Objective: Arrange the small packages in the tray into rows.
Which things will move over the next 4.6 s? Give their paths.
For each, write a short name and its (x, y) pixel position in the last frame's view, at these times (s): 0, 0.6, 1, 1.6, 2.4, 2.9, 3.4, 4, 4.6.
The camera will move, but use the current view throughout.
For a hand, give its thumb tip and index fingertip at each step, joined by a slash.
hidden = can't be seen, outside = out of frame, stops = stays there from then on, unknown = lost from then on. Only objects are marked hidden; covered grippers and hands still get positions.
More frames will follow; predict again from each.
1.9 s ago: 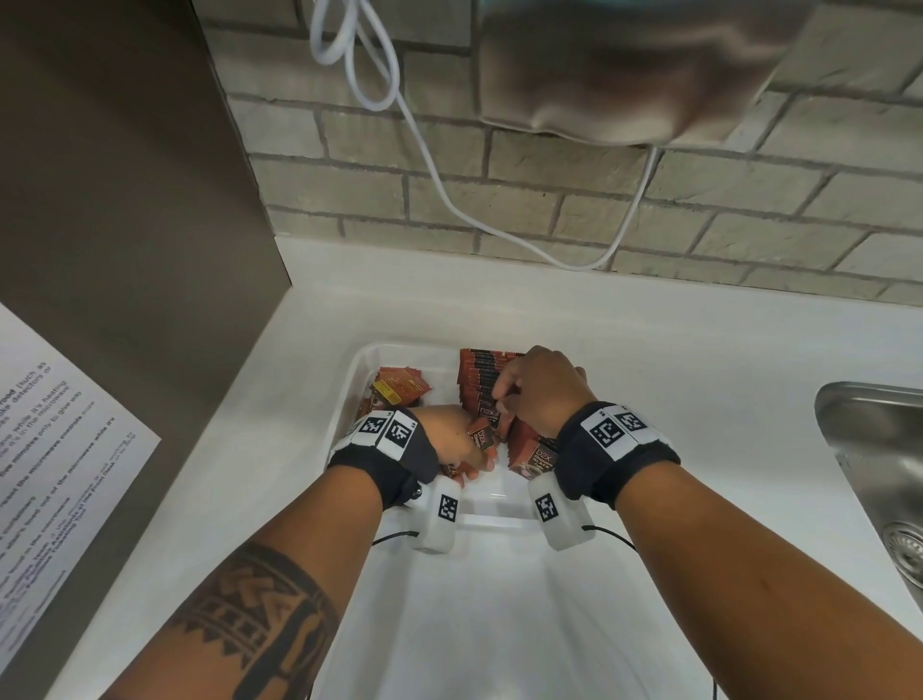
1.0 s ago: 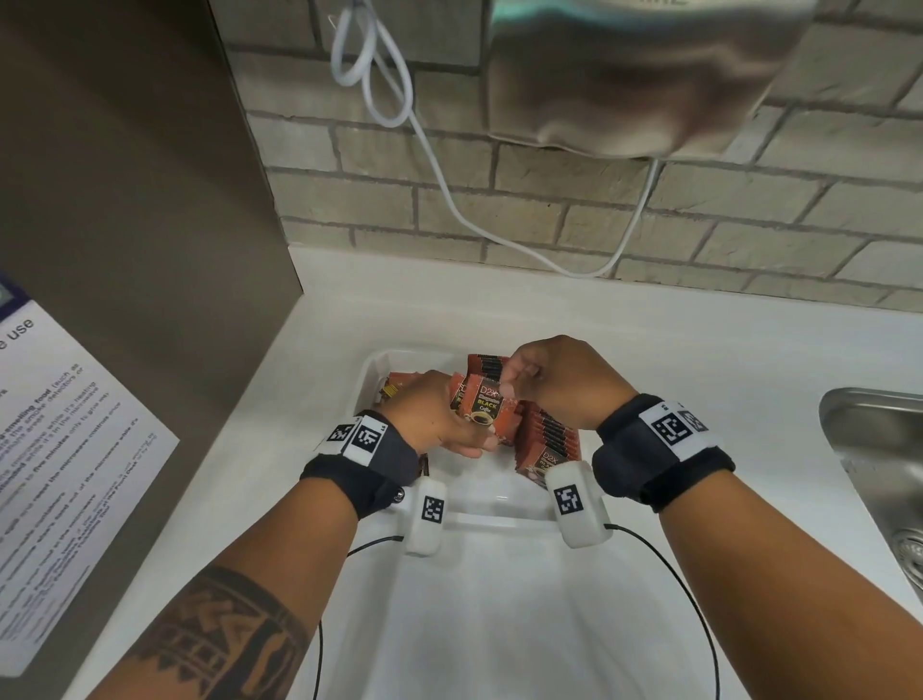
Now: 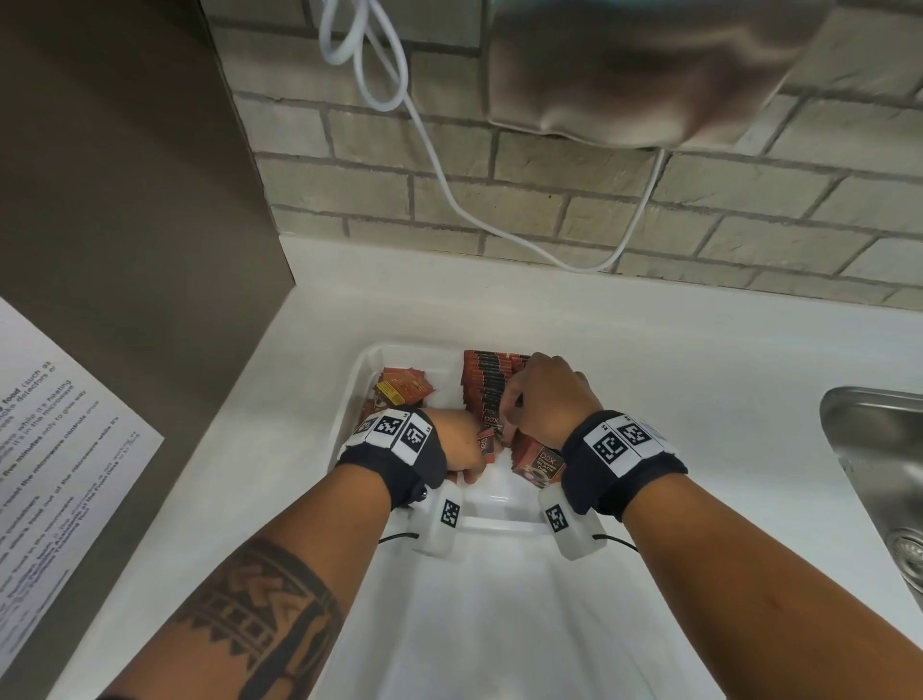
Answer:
orange coffee sachet: (486, 443) (487, 444) (476, 400) (493, 418) (497, 428) (500, 428) (503, 429) hidden hidden
bunch of orange coffee sachets: (399, 388) (399, 388) (399, 388) (399, 388) (399, 388) (399, 388) (399, 388) (399, 408) (336, 400)
left hand: (471, 477)/(466, 470) (476, 482)/(476, 472) (488, 446)/(507, 428) (467, 461)/(436, 435) (494, 464)/(492, 466) (498, 457)/(504, 454) (502, 461)/(509, 454) (385, 404)/(384, 413) (372, 430)/(353, 390)
right hand: (511, 418)/(507, 415) (511, 408)/(503, 413) (495, 391)/(493, 390) (505, 395)/(504, 397) (511, 412)/(499, 428) (510, 412)/(500, 420) (511, 410)/(506, 422) (436, 412)/(433, 417) (394, 430)/(392, 400)

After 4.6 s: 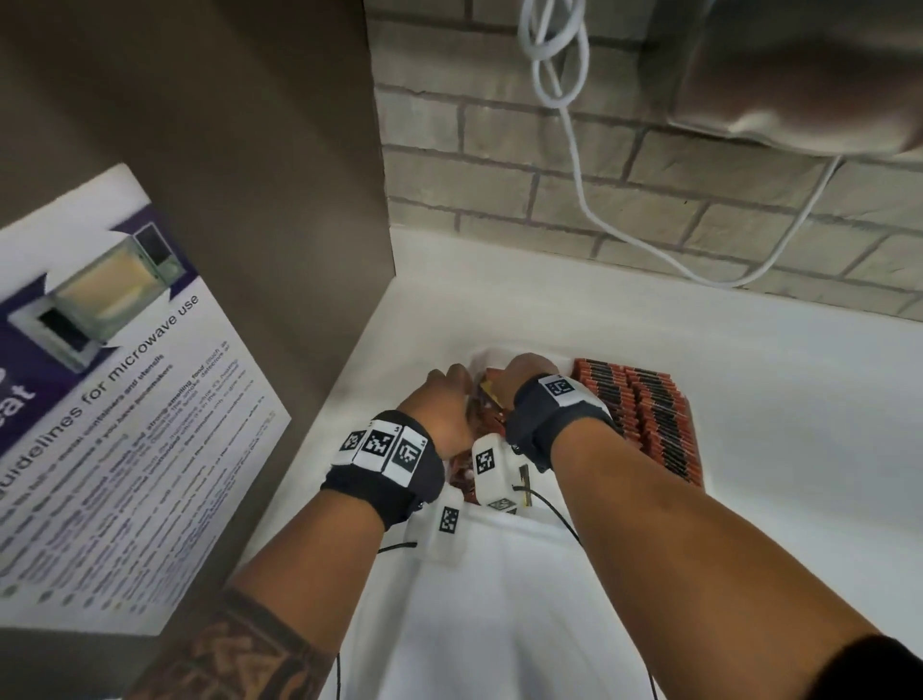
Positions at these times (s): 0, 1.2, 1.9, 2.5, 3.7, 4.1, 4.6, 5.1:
bunch of orange coffee sachets: (485, 404) (530, 370) (589, 375) (709, 443) (601, 416) (618, 421) (638, 420) (651, 422)
left hand: (486, 432)/(465, 389) (502, 451)/(476, 394) (570, 324)/(581, 361) (634, 380)/(647, 352) (558, 363)/(550, 352) (587, 381)/(573, 360) (615, 398)/(593, 363) (615, 404)/(589, 363)
right hand: (503, 433)/(499, 402) (558, 339)/(561, 356) (593, 343)/(597, 356) (646, 403)/(651, 408) (641, 423)/(637, 414) (645, 429)/(612, 391) (684, 344)/(679, 323) (625, 378)/(633, 354)

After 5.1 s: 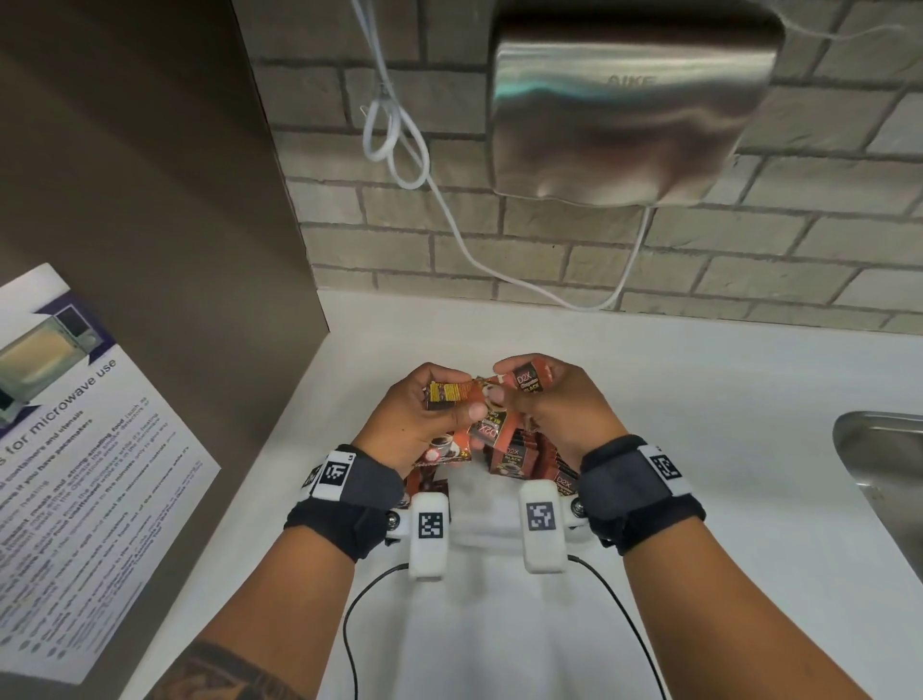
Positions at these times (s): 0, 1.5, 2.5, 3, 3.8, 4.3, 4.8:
bunch of orange coffee sachets: (473, 414) (452, 404) (463, 397) (476, 383) (471, 389) (492, 378) (507, 395)
left hand: (481, 412)/(467, 383) (450, 374)/(460, 377) (478, 371)/(459, 374) (450, 369)/(458, 358) (458, 381)/(457, 367) (478, 393)/(459, 364) (449, 401)/(467, 378)
right hand: (491, 391)/(498, 371) (504, 392)/(495, 383) (460, 406)/(470, 374) (486, 392)/(479, 368) (500, 385)/(488, 367) (498, 371)/(500, 340) (484, 358)/(489, 350)

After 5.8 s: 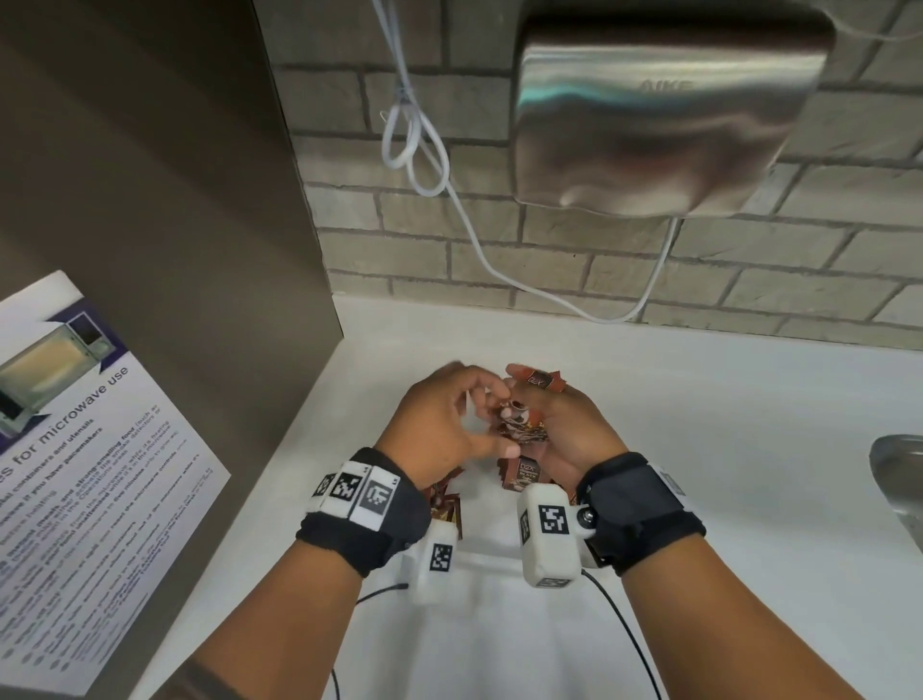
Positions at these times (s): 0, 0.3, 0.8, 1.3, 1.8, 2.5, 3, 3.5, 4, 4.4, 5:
bunch of orange coffee sachets: (525, 407) (520, 428) (530, 440) (520, 406) (498, 406) (497, 435) (489, 446) (474, 473) (513, 496) (519, 500) (501, 485)
orange coffee sachet: hidden hidden hidden hidden hidden hidden (520, 446) (528, 479) (533, 479) (536, 480) hidden
left hand: (516, 449)/(505, 395) (530, 463)/(530, 390) (531, 472)/(565, 393) (539, 454)/(539, 335) (522, 391)/(542, 372) (532, 480)/(533, 421) (531, 492)/(527, 441) (484, 499)/(488, 484) (503, 521)/(506, 519) (510, 526)/(512, 524) (529, 494)/(521, 494)
right hand: (510, 382)/(504, 373) (489, 409)/(482, 407) (494, 438)/(488, 429) (511, 409)/(499, 418) (499, 413)/(495, 384) (519, 420)/(519, 402) (542, 426)/(536, 429) (550, 462)/(542, 469) (545, 468)/(540, 483) (543, 471)/(534, 473) (537, 445)/(537, 442)

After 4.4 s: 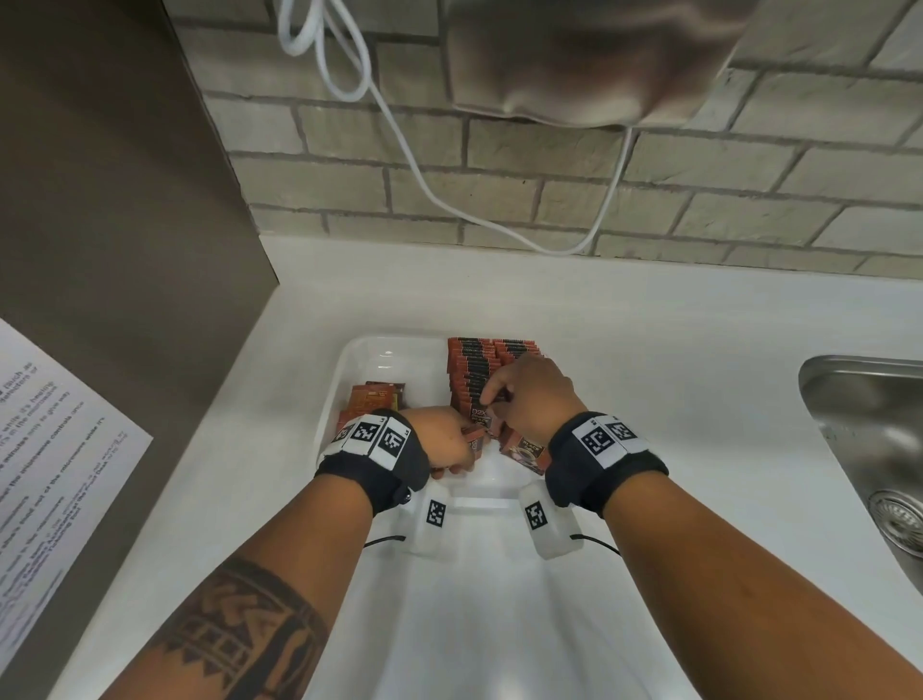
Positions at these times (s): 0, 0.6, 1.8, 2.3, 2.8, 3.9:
bunch of orange coffee sachets: (472, 440) (451, 427) (437, 427) (469, 445) (471, 446) (425, 420)
orange coffee sachet: hidden (457, 403) (475, 420) (483, 423) (483, 420) hidden
left hand: (463, 465)/(465, 464) (479, 433)/(473, 433) (451, 470)/(437, 449) (477, 469)/(467, 463) (471, 474)/(466, 467) (447, 457)/(421, 449)
right hand: (495, 410)/(485, 412) (487, 383)/(486, 380) (485, 400)/(479, 411) (490, 406)/(486, 422) (488, 400)/(480, 406) (493, 405)/(483, 412)

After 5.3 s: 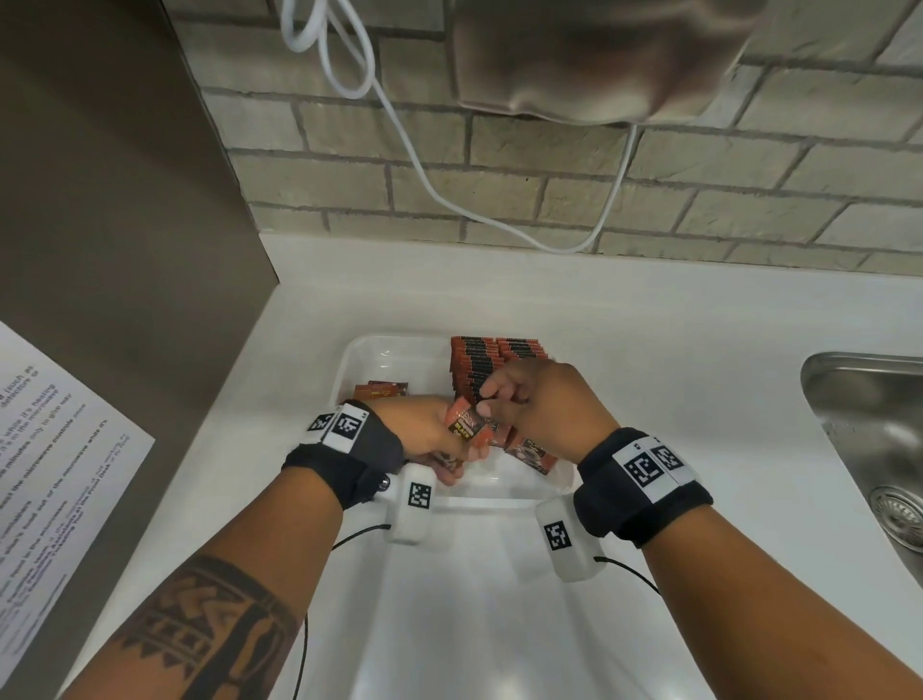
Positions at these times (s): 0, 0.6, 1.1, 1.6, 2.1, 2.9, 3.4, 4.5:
bunch of orange coffee sachets: (460, 430) (455, 398) (430, 401) (470, 445) (474, 445) (461, 399) (408, 412) (471, 453)
orange coffee sachet: (466, 420) (467, 400) (481, 416) (487, 431) (490, 431) hidden hidden hidden
orange coffee sachet: hidden hidden hidden hidden hidden (473, 393) (479, 422) (490, 435)
left hand: (475, 459)/(483, 454) (486, 435)/(491, 408) (461, 451)/(440, 432) (487, 474)/(472, 468) (490, 478)/(469, 477) (485, 440)/(492, 427) (426, 440)/(406, 436) (487, 479)/(472, 471)
right hand: (482, 405)/(483, 396) (479, 384)/(479, 383) (505, 393)/(494, 401) (494, 419)/(492, 428) (494, 421)/(492, 419) (492, 385)/(491, 378) (498, 405)/(492, 406) (499, 427)/(493, 428)

